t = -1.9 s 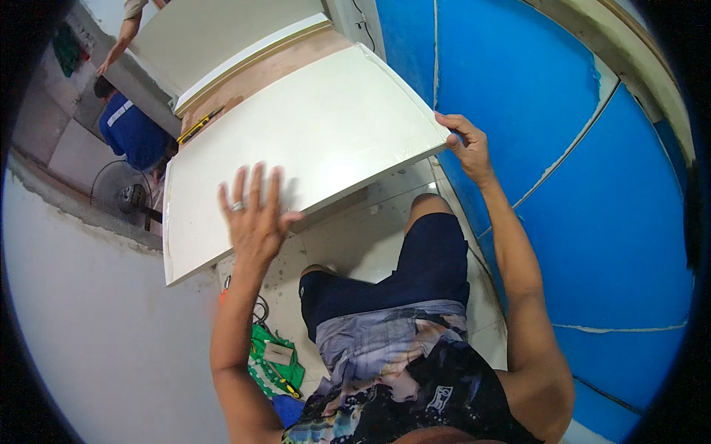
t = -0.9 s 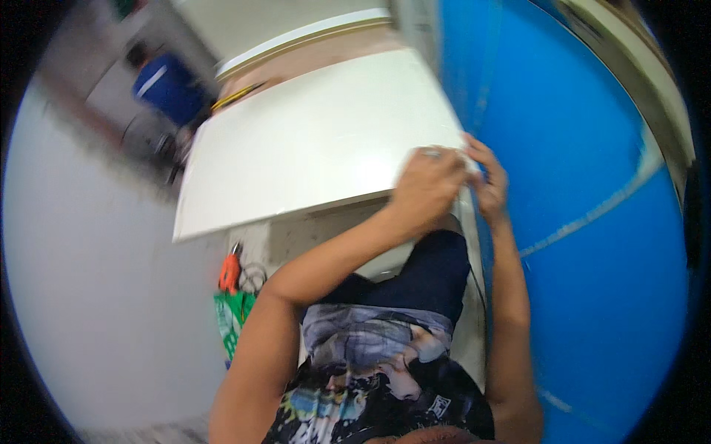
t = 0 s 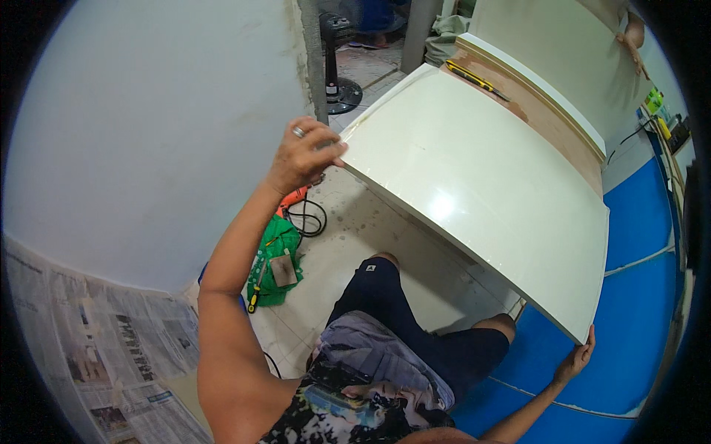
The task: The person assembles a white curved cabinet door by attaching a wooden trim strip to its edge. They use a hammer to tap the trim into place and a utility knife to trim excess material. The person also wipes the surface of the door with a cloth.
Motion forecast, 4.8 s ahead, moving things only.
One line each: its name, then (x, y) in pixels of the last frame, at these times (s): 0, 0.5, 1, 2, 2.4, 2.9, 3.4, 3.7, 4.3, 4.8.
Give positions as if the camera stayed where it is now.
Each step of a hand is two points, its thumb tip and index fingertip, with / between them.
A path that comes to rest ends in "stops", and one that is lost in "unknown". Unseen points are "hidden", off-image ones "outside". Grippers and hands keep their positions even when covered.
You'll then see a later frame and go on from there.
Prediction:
white laminated door panel: (483, 189) (481, 186) (494, 191) (504, 187) (479, 188) stops
small wooden sanding block: (283, 270) (283, 270) (283, 270) (283, 270) (289, 261) (274, 237) (375, 204) (320, 160) (371, 201) (326, 161)
left hand: (345, 164)/(347, 149) (317, 146)/(323, 142) (299, 133)/(303, 126) (390, 148)/(371, 113) (306, 256)/(273, 254) (292, 243)/(259, 234) (398, 205)/(352, 212) (349, 171)/(301, 174) (390, 205)/(339, 202) (349, 167)/(302, 173)
right hand: (588, 345)/(593, 326) (583, 343)/(591, 325) (576, 334)/(585, 317) (592, 306)/(603, 274) (595, 295)/(604, 263) (487, 201)/(484, 155) (484, 199)/(484, 158) (486, 203)/(485, 157) (487, 204)/(485, 156) unknown

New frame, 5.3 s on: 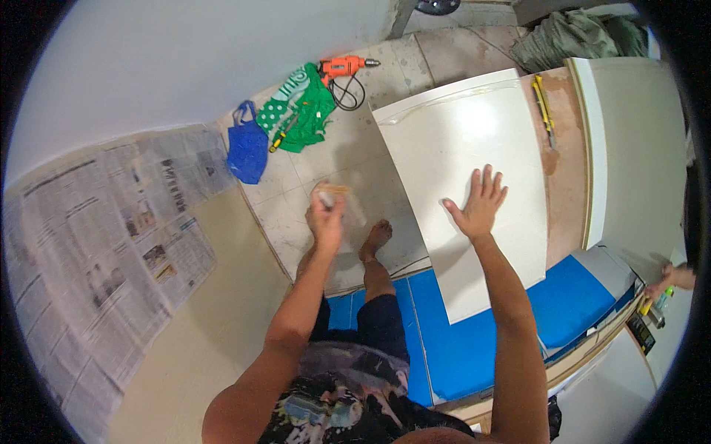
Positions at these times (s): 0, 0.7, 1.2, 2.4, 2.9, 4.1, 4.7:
white laminated door panel: (467, 189) (480, 196) (586, 193) (576, 259) (574, 280) (582, 324) (539, 336)
small wooden sanding block: (332, 193) (284, 183) (475, 56) (619, 194) (644, 215) (551, 204) (551, 204)
left hand: (343, 197)/(330, 184) (300, 188)/(284, 160) (494, 76)/(475, 47) (598, 212)/(604, 174) (624, 225)/(633, 186) (623, 298)/(624, 290) (636, 286)/(638, 284)
right hand: (445, 201)/(478, 173) (444, 257)/(453, 225) (591, 258)/(604, 246) (582, 273)/(582, 271) (560, 345)/(549, 339) (554, 350)/(553, 345) (549, 334)/(549, 322)

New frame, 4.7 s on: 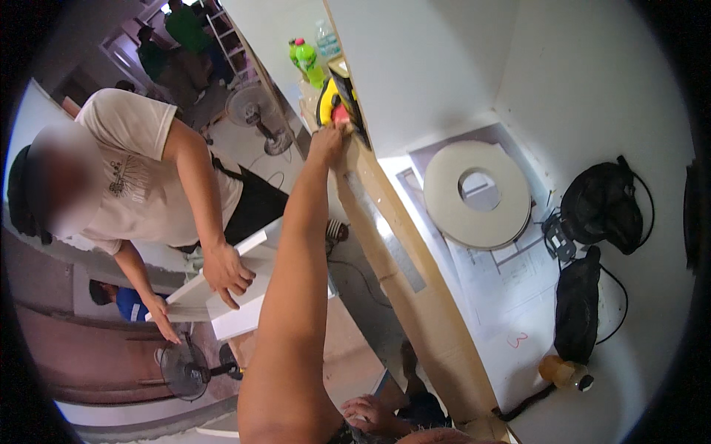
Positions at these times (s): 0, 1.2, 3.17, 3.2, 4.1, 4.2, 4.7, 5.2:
white laminated door panel: (383, 396) (301, 421) (273, 440) (272, 440) (295, 428) (292, 426) (295, 414) (301, 403)
claw hammer with wooden handle: hidden (211, 131) (356, 392) (358, 392) (278, 416) (270, 417) (223, 415) (202, 423)
left hand: (346, 135)/(344, 126) (242, 217)/(245, 218) (372, 358)/(358, 354) (375, 357)/(361, 351) (281, 391)/(270, 384) (269, 391)/(260, 385) (223, 397)/(214, 389) (196, 400)/(188, 393)
right hand: (350, 419)/(346, 413) (364, 394)/(358, 392) (377, 402)/(362, 393) (376, 401)/(362, 391) (370, 399)/(368, 401) (372, 396)/(368, 398) (397, 389)/(388, 391) (408, 377)/(398, 379)

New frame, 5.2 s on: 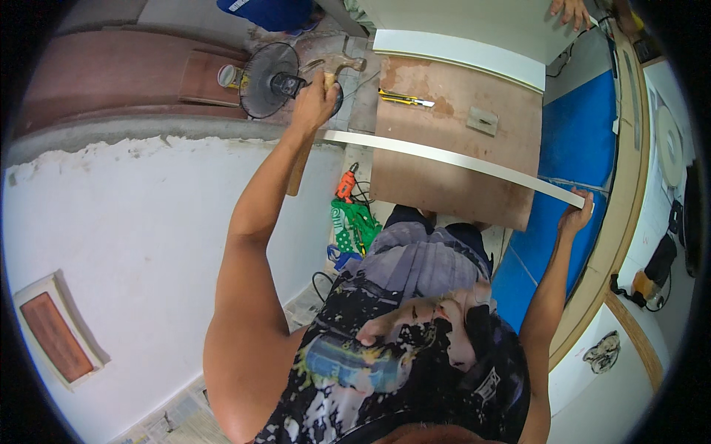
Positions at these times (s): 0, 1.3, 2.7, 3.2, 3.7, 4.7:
white laminated door panel: (450, 159) (480, 162) (458, 153) (452, 161) (478, 169) (447, 192)
claw hammer with wooden handle: (311, 124) (575, 168) (350, 113) (295, 99) (474, 105) (484, 94)
left hand: (335, 86)/(323, 76) (599, 148)/(591, 131) (369, 92)/(354, 74) (322, 86)/(312, 68) (491, 119)/(497, 111) (345, 165)/(343, 174)
right hand: (591, 197)/(580, 193) (588, 179)/(568, 154) (581, 182)/(578, 182) (582, 197)/(574, 194) (575, 208)/(568, 205) (549, 211)/(542, 211)

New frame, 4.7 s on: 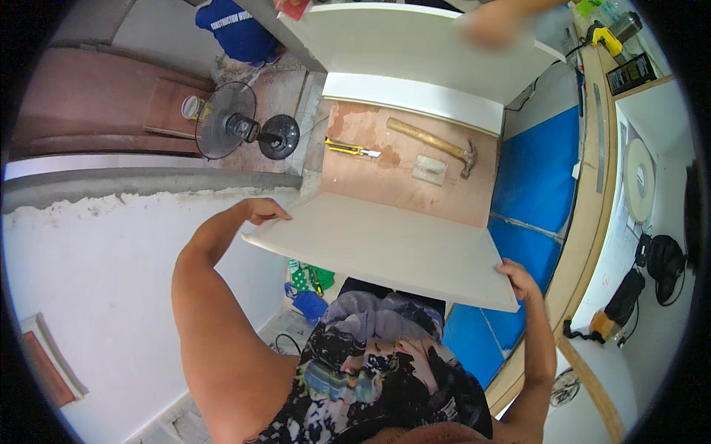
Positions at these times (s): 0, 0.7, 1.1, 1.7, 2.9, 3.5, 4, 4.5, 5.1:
white laminated door panel: (389, 246) (391, 235) (408, 240) (398, 238) (334, 230) (329, 228) (329, 227) (329, 225) (346, 228)
yellow utility knife: (351, 149) (351, 149) (351, 149) (351, 149) (320, 223) (326, 229) hidden hidden (333, 200)
left hand: (290, 218)/(290, 225) (305, 230)/(302, 220) (318, 224)/(317, 215) (325, 227)/(323, 213) (322, 230)/(321, 224) (330, 230)/(330, 227) (331, 231)/(330, 229) (329, 237)/(330, 231) (332, 204)/(334, 194)
right hand: (497, 262)/(491, 259) (534, 269)/(525, 256) (545, 249)/(534, 250) (370, 265)/(390, 239) (327, 246)/(329, 232) (327, 240)/(330, 227) (327, 240)/(329, 226) (329, 240)/(330, 226) (329, 251)/(327, 236)

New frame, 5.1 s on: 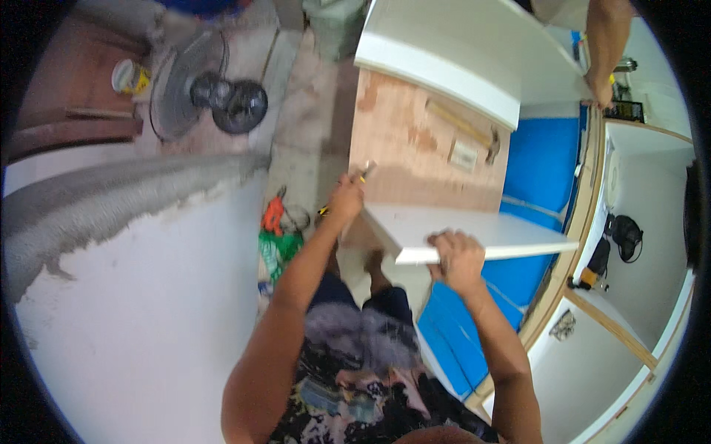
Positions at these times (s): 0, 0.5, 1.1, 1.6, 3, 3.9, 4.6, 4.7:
white laminated door panel: (455, 231) (464, 236) (421, 231) (411, 233) (425, 231) (465, 243) (461, 247) (461, 255)
yellow utility knife: (353, 186) (384, 155) stops
left hand: (356, 192)/(355, 179) (359, 193)/(355, 182) (327, 198)/(316, 197) (316, 200)/(322, 205) (328, 199)/(322, 204) (329, 188)/(326, 180) (432, 262)/(438, 244) (427, 276)/(434, 259)
right hand: (431, 258)/(433, 243) (440, 258)/(447, 234) (448, 253)/(448, 242) (441, 255)/(448, 241) (427, 254)/(434, 244) (414, 252)/(427, 237) (491, 252)/(471, 241) (485, 257)/(461, 245)

